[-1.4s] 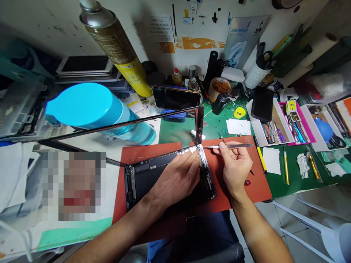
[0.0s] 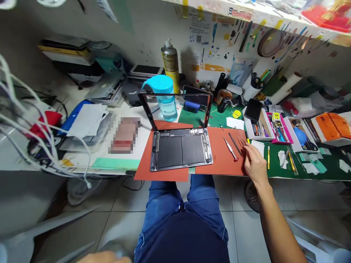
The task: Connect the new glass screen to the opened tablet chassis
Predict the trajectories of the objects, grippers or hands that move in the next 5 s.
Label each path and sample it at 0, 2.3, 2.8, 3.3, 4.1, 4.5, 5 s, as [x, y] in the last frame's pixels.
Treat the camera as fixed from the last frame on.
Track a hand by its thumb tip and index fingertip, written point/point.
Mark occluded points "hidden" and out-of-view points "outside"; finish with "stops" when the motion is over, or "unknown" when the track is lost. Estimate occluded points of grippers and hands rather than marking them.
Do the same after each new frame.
black tablet display panel: hidden outside outside outside [215, 207] [239, 186] [227, 165]

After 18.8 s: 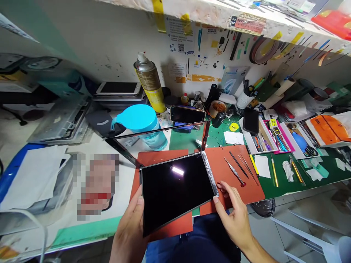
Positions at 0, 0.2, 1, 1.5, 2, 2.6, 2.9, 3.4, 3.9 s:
right hand: [217, 197]/[219, 183] [218, 197]/[219, 183] [225, 195]/[223, 185] [222, 194]/[222, 184] [221, 194]/[221, 185] [221, 198]/[222, 189] [218, 212]/[214, 210] [205, 221]/[201, 217] [206, 219]/[199, 213]

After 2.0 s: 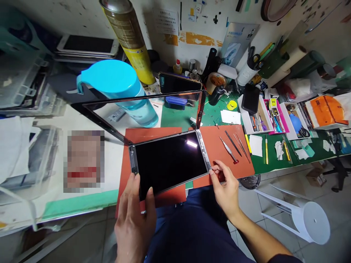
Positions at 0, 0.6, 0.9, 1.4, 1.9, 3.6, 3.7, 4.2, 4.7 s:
left hand: [153, 191]/[139, 172] [150, 201]/[145, 191] [148, 214]/[155, 206] [163, 213]/[165, 207] [162, 212]/[162, 202] [135, 206]/[136, 193] [130, 190]/[131, 174] [130, 172]/[137, 159] [130, 168]/[136, 156]
right hand: [214, 171]/[214, 162] [214, 174]/[215, 166] [210, 186]/[206, 184] [197, 194]/[193, 190] [198, 192]/[192, 187] [216, 165]/[214, 162] [210, 146]/[211, 148] [199, 135]/[203, 136] [196, 134]/[201, 137]

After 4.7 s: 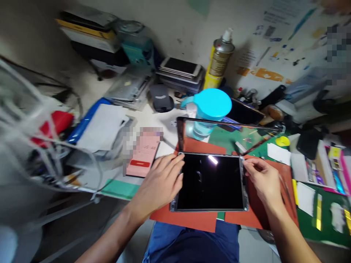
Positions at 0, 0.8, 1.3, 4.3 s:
left hand: [178, 173]/[184, 163] [179, 171]/[190, 157] [162, 183]/[178, 171] [250, 234]/[254, 225]
right hand: [243, 160]/[243, 163] [242, 155]/[245, 163] [247, 165]/[247, 169] [314, 183]/[318, 177]

